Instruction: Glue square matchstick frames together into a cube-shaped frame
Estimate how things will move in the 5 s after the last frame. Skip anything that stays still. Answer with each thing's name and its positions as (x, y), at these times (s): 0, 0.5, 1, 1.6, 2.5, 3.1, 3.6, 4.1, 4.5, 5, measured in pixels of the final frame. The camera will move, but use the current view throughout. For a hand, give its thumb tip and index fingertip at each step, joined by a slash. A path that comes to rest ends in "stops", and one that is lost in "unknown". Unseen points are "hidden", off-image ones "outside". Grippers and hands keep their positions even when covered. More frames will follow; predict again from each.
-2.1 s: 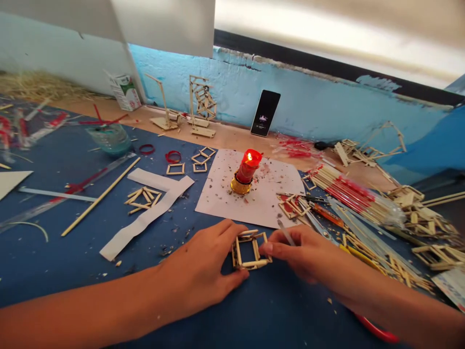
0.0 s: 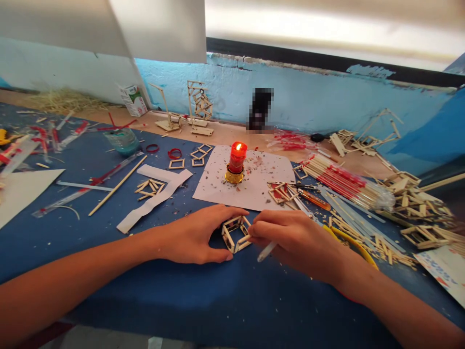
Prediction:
partial matchstick cube: (236, 234) (237, 234) (237, 233) (239, 242) (238, 247) (238, 247) (238, 247) (240, 248) (240, 249) (234, 240)
square matchstick frame: (244, 240) (245, 243) (244, 242) (249, 248) (281, 238) (274, 246) (258, 252) (252, 251) (253, 252) (282, 236)
translucent glue stick: (266, 252) (268, 249) (264, 248) (282, 257) (310, 219) (297, 220) (292, 228) (282, 229) (277, 228) (314, 205)
left hand: (231, 257)/(248, 217) (232, 257)/(249, 218) (234, 259)/(252, 219) (242, 271)/(251, 234) (171, 177)/(172, 173) (199, 158)/(197, 149) (226, 190)/(216, 192) (243, 273)/(252, 240) (244, 271)/(251, 240) (239, 258)/(245, 226)
right hand: (260, 237)/(259, 246) (259, 238)/(255, 247) (256, 238)/(254, 248) (272, 242)/(256, 244) (281, 232)/(284, 234) (263, 232)/(274, 235) (253, 237)/(265, 239) (247, 233)/(263, 238) (246, 237)/(257, 238) (293, 202)/(293, 206)

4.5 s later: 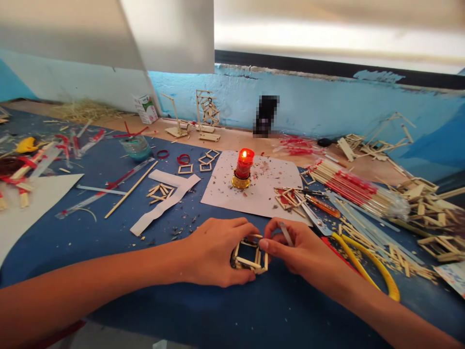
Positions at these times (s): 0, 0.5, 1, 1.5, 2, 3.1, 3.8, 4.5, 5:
partial matchstick cube: (248, 254) (242, 244) (243, 246) (243, 248) (251, 241) (251, 248) (253, 250) (250, 249) (253, 246)
square matchstick frame: (262, 257) (290, 241) stops
square matchstick frame: hidden (291, 196) (291, 196) (294, 198) (281, 241) (265, 254) (267, 256) (267, 254) (288, 196)
translucent glue stick: (286, 234) (323, 211) (322, 203) (322, 196) (313, 217) (298, 237) (299, 239) (302, 247) (314, 260)
left hand: (252, 276)/(259, 245) (248, 263)/(253, 230) (250, 278)/(259, 232) (253, 241)/(251, 228) (249, 257)/(257, 227) (248, 265)/(255, 240) (252, 266)/(257, 239) (248, 261)/(256, 235) (257, 252)/(255, 227)
right hand: (255, 242)/(266, 243) (301, 208)/(301, 211) (292, 202)/(302, 196) (302, 198)/(306, 201) (277, 239)/(285, 231) (267, 236)/(271, 242) (267, 238)/(271, 242) (270, 239)/(272, 242) (309, 174)/(308, 180)

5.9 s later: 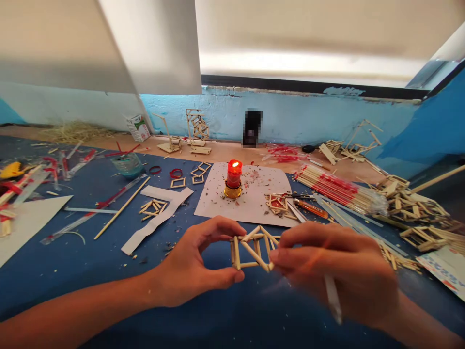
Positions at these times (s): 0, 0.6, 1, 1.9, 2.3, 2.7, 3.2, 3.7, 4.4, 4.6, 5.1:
partial matchstick cube: (248, 250) (242, 269) (239, 267) (239, 257) (240, 259) (239, 264) (236, 264) (238, 261) (248, 264) stops
square matchstick frame: (260, 248) (254, 278) (251, 273) (254, 263) (255, 259) (254, 264) (250, 268) (248, 270) (249, 278) (248, 276) (279, 280)
translucent glue stick: (333, 298) (335, 322) (313, 320) (302, 321) (298, 321) (290, 312) (293, 318) (293, 330) (317, 328) (324, 327) (345, 325)
left hand: (245, 276)/(245, 237) (241, 299)/(255, 251) (244, 309)/(251, 249) (247, 290)/(246, 241) (247, 293)/(246, 242) (240, 296)/(243, 249) (241, 301)/(241, 250) (238, 285)/(249, 251) (238, 304)/(247, 267) (237, 298)/(247, 265) (237, 273)/(245, 256)
right hand: (284, 262)/(276, 264) (282, 288)/(270, 290) (278, 277)/(264, 285) unknown

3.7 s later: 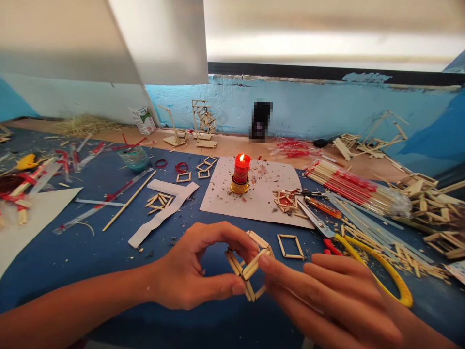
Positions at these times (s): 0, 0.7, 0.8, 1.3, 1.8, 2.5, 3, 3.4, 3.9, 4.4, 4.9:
partial matchstick cube: (247, 264) (257, 268) (259, 268) (261, 270) (260, 248) (262, 266) (256, 258) (272, 264) (270, 257) (260, 237) (259, 235)
square matchstick frame: (256, 272) (257, 281) (255, 277) (291, 285) (284, 234) stops
square matchstick frame: (164, 201) (164, 201) (164, 201) (164, 201) (164, 201) (164, 201) (164, 201) (159, 204) (154, 204) (225, 227) (240, 230)
translucent glue stick: (307, 343) (337, 345) (345, 345) (373, 347) (344, 305) (318, 267) (296, 255) (295, 244) (287, 241) (281, 219) (281, 223)
left hand: (246, 289)/(259, 254) (246, 310)/(257, 272) (245, 305)/(257, 269) (246, 278)/(254, 259) (237, 249)/(250, 222) (250, 314)/(263, 235) (250, 300)/(262, 232) (159, 209)/(165, 193) (157, 198)/(152, 197) (237, 228)/(236, 222) (241, 253)/(251, 226)
right hand: (300, 303)/(271, 292) (302, 316)/(273, 302) (293, 312)/(274, 298) (315, 290)/(298, 288) (290, 220)/(281, 211) (278, 243)/(272, 243) (264, 251)/(255, 243) (269, 243)/(266, 245) (266, 247)/(265, 244) (262, 233)/(261, 220) (263, 239)/(260, 222)

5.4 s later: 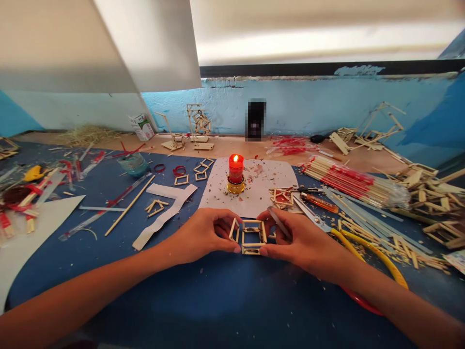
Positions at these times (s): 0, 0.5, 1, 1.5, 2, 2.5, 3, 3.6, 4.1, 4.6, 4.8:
square matchstick frame: (235, 231) (240, 235) (240, 236) (241, 237) (241, 237) (241, 238) (244, 240) (246, 242) stops
translucent glue stick: (279, 223) (277, 226) (275, 227) (275, 226) (275, 226) (275, 227) (269, 247) (268, 248) (267, 250) (267, 249) (271, 246)
left hand: (244, 252)/(243, 229) (246, 258)/(248, 235) (244, 256)/(250, 233) (246, 259)/(246, 230) (244, 259)/(248, 228) (243, 249)/(242, 239) (243, 248)/(236, 245) (236, 248)/(240, 249) (237, 248)/(241, 249) (240, 250)/(237, 217) (245, 251)/(252, 230)
right hand: (260, 249)/(257, 229) (260, 250)/(259, 232) (260, 251)/(261, 235) (259, 253)/(272, 241) (258, 251)/(270, 238) (264, 241)/(253, 214) (261, 247)/(251, 244) (259, 251)/(249, 244) (260, 246)/(253, 246) (262, 244)/(258, 250) (262, 244)/(255, 246)

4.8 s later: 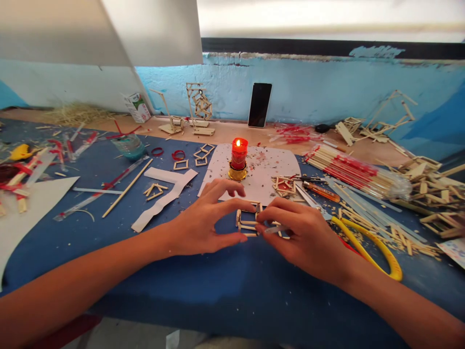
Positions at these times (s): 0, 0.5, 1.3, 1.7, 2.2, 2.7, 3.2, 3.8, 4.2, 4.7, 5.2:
partial matchstick cube: (249, 216) (249, 216) (249, 216) (249, 216) (249, 216) (249, 216) (249, 216) (249, 216) (246, 216) (238, 225) (243, 222)
square matchstick frame: (248, 228) (251, 222) (254, 246) (253, 243) (252, 242) (250, 239) (247, 239) (247, 228) (252, 228) (255, 235) (261, 227)
translucent glue stick: (273, 230) (289, 227) (293, 228) (297, 226) (290, 226) (292, 249) (277, 246) (274, 233) (276, 234) (279, 241) (280, 225)
left hand: (247, 234)/(254, 214) (245, 220)/(239, 219) (252, 270)/(257, 227) (245, 261)/(260, 223) (246, 264)/(263, 226) (248, 256)/(261, 227) (242, 244)/(249, 230) (234, 234)/(264, 198) (235, 231)/(261, 196) (224, 229)/(242, 211) (257, 256)/(238, 212)
right hand: (264, 228)/(257, 230) (261, 227)/(264, 234) (258, 235)/(262, 244) (258, 228)/(260, 242) (258, 231)/(261, 242) (269, 239)/(259, 237) (264, 246)/(251, 239) (264, 227)/(258, 234) (271, 226)/(263, 229) (276, 223)/(265, 231) (274, 222)/(257, 219)

